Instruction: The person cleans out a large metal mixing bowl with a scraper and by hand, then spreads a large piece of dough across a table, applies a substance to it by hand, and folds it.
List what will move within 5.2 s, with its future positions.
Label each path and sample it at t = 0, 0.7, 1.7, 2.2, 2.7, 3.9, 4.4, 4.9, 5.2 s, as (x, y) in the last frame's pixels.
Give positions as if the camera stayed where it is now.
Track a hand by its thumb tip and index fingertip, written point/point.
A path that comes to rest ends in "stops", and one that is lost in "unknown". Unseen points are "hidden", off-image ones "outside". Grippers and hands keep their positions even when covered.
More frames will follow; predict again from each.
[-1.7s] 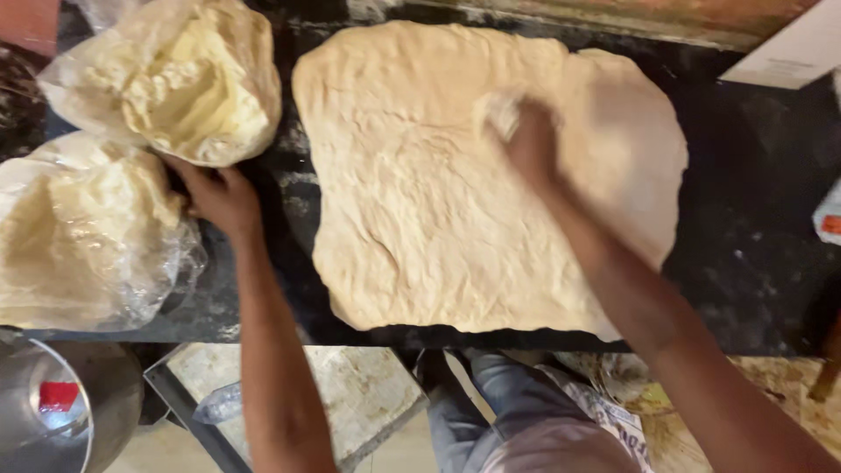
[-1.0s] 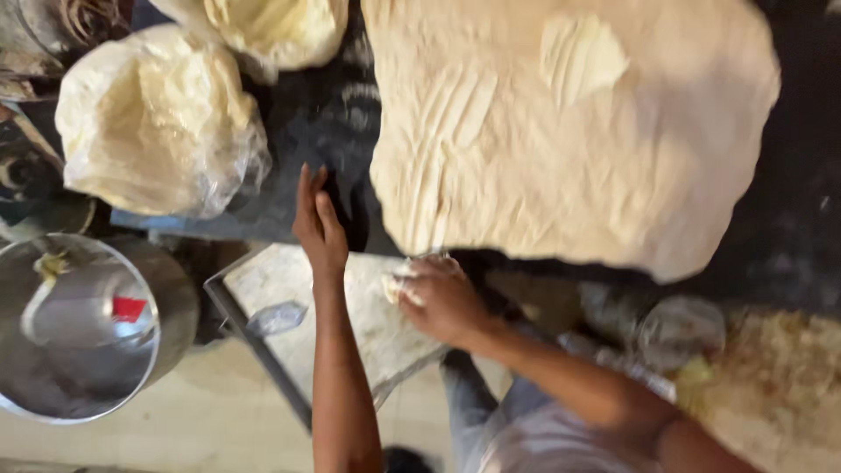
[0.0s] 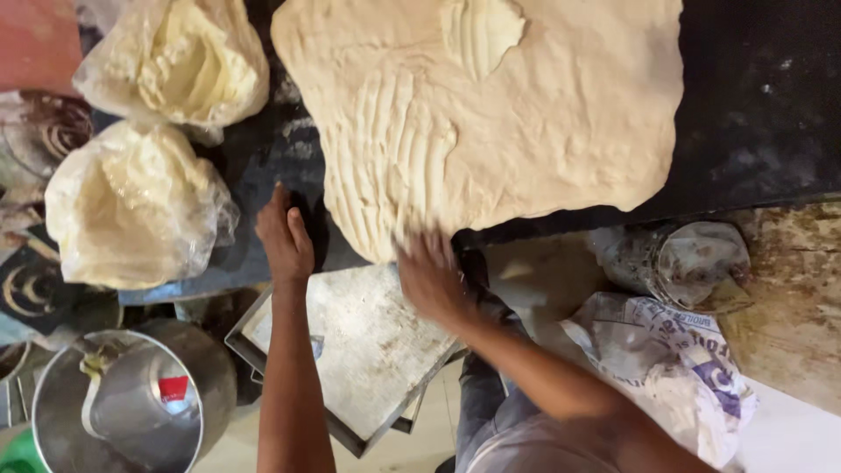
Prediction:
right hand: (404, 248)/(398, 222) (405, 252)/(401, 216) (545, 190)/(534, 186) (574, 161)/(585, 146) (547, 233)/(577, 152) (426, 118)/(434, 91) (323, 103)/(326, 57) (294, 54)/(273, 19) (388, 170)/(379, 162)

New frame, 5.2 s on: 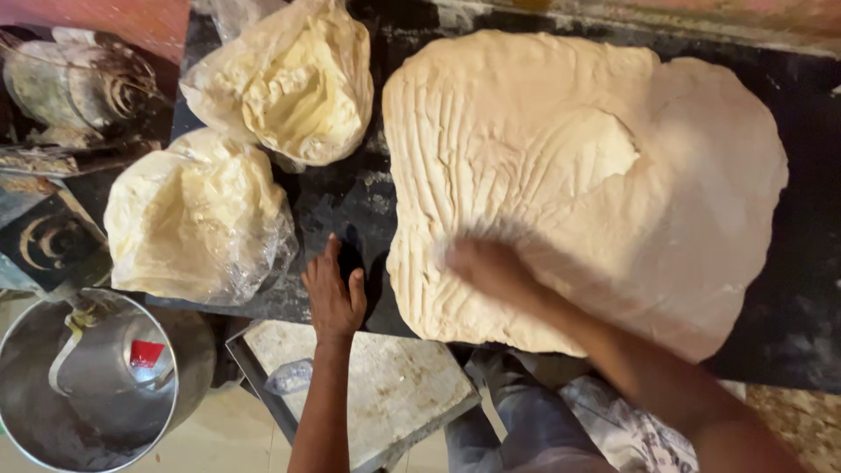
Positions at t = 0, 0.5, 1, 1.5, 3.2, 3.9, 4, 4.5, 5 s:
right hand: (456, 254)/(447, 240) (436, 215)/(435, 226) (431, 169)/(437, 178) (461, 243)/(450, 244) (524, 8)/(527, 21) (558, 196)/(560, 185) (554, 282)/(550, 270) (503, 296)/(507, 284) (477, 260)/(500, 235)

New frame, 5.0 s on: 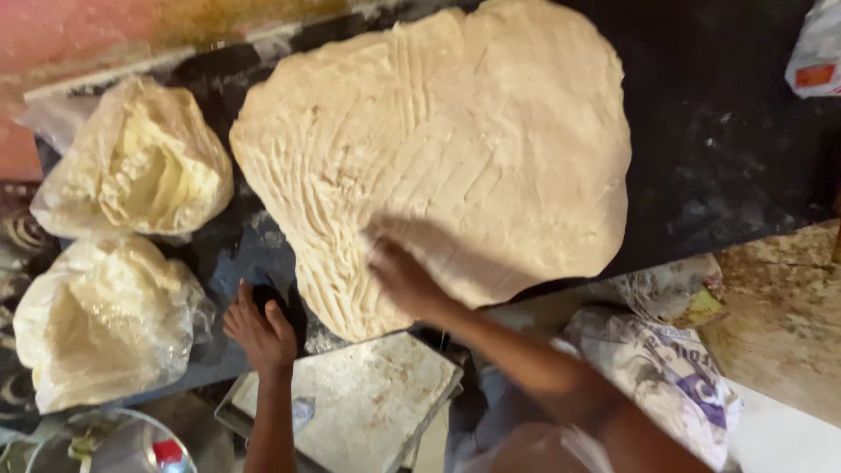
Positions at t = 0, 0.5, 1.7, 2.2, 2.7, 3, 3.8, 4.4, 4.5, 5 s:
left hand: (271, 298)/(242, 279) (267, 281)/(235, 264) (235, 207)/(190, 218) (190, 171)/(154, 200) (188, 174)/(150, 201) (189, 174)/(150, 197) (192, 170)/(155, 197) (190, 176)/(153, 198) (188, 177)/(153, 196) (190, 192)/(157, 204)
right hand: (374, 256)/(387, 225) (398, 131)/(399, 101) (307, 183)/(301, 161) (545, 37)/outside (483, 79)/(493, 47) (374, 187)/(372, 172) (387, 153)/(392, 149) (503, 29)/(506, 18) (555, 52)/(560, 37) (594, 118)/(605, 102)

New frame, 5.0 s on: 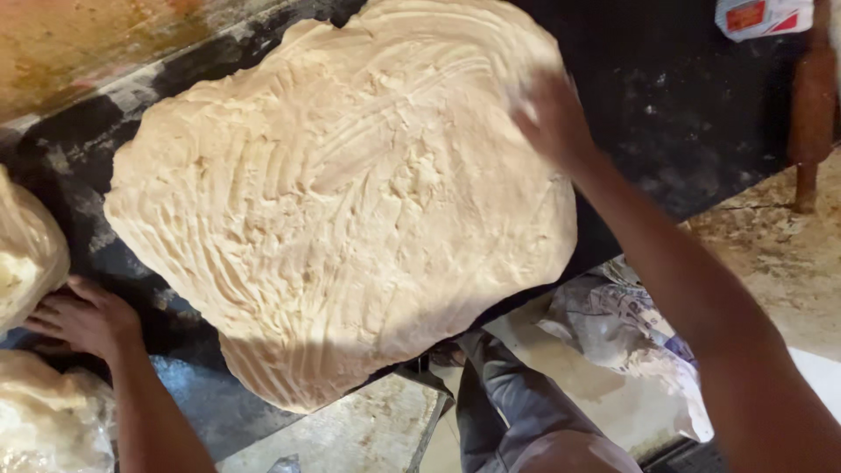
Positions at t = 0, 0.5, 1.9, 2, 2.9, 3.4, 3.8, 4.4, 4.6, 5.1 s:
left hand: (75, 285)/(41, 306) (221, 382)/(178, 372) (228, 382)/(186, 375) (229, 384)/(186, 376) (222, 390)/(179, 381) (224, 384)/(183, 374) (230, 388)/(189, 379) (209, 377)/(159, 365) (203, 378)/(155, 367) (190, 373)/(145, 360)
right hand: (515, 109)/(524, 90) (440, 207)/(436, 194) (560, 165)/(574, 176) (539, 98)/(544, 80) (492, 268)/(497, 245) (360, 321)/(362, 300) (349, 149)/(359, 122) (275, 292)/(244, 269) (157, 276)/(142, 240) (35, 239)/(42, 202)

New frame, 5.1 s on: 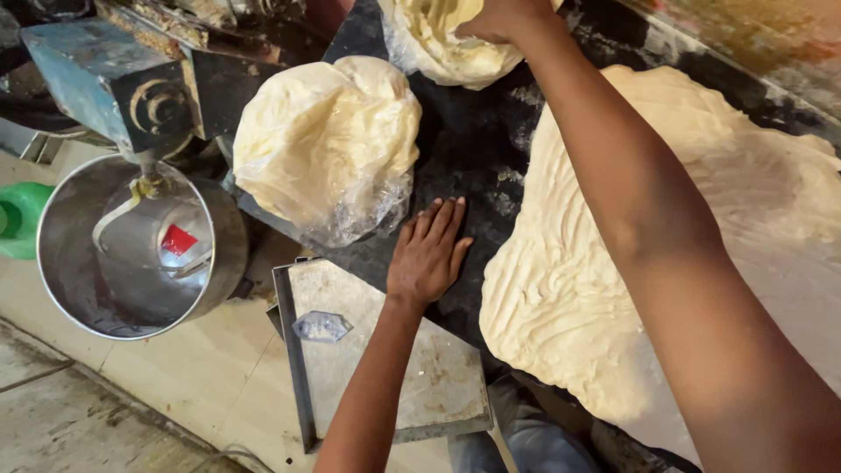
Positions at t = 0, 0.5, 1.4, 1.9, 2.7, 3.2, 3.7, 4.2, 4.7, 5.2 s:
left hand: (467, 237)/(454, 195) (488, 108)/(453, 87) (485, 163)/(457, 126) (487, 264)/(472, 224) (493, 266)/(482, 221) (479, 266)/(476, 222) (430, 257)/(419, 198) (472, 275)/(467, 232) (482, 285)/(471, 241) (481, 280)/(471, 241)
right hand: (456, 34)/(485, 18) (463, 56)/(471, 4) (706, 167)/(708, 146) (666, 327)/(704, 306) (547, 380)/(554, 344) (501, 374)/(504, 339) (454, 406)/(449, 373) (668, 455)/(677, 437) (511, 390)/(524, 368) (739, 261)/(795, 253)

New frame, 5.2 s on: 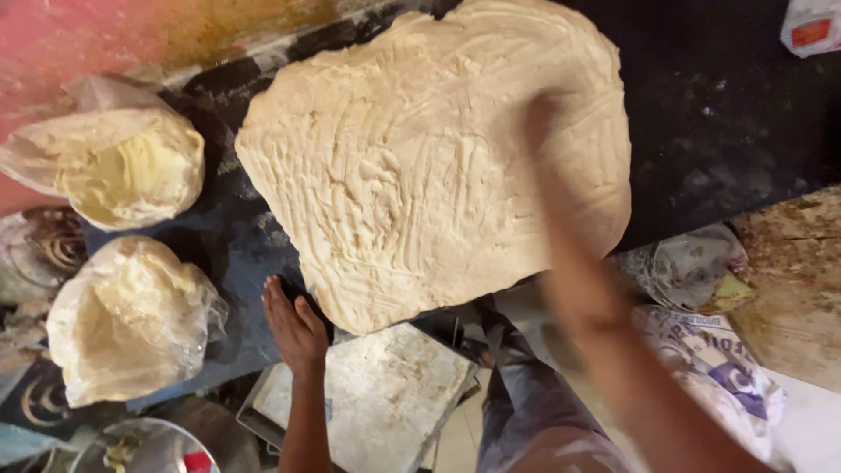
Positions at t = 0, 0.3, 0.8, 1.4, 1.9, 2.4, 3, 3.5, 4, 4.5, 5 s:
large sheet of dough: (440, 160) (440, 160) (440, 160) (440, 160) (440, 160) (440, 160) (440, 160) (440, 160) (432, 141) stops
left hand: (300, 296)/(274, 279) (297, 295)/(272, 276) (302, 297)/(278, 278) (301, 296)/(273, 279) (294, 295)/(268, 280) (296, 300)/(267, 283) (314, 306)/(319, 303) (324, 279)/(340, 269) (205, 264)/(264, 228) (497, 230)/(501, 212) (492, 139)/(487, 128)
right hand: (450, 119)/(467, 83) (426, 226)/(430, 186) (299, 166)/(300, 136) (311, 100)/(308, 86) (298, 216)/(288, 205) (323, 101)/(327, 66) (461, 183)/(471, 146) (474, 283)/(451, 269) (468, 138)/(469, 63) (603, 246)/(601, 207) (622, 115)/(625, 57)

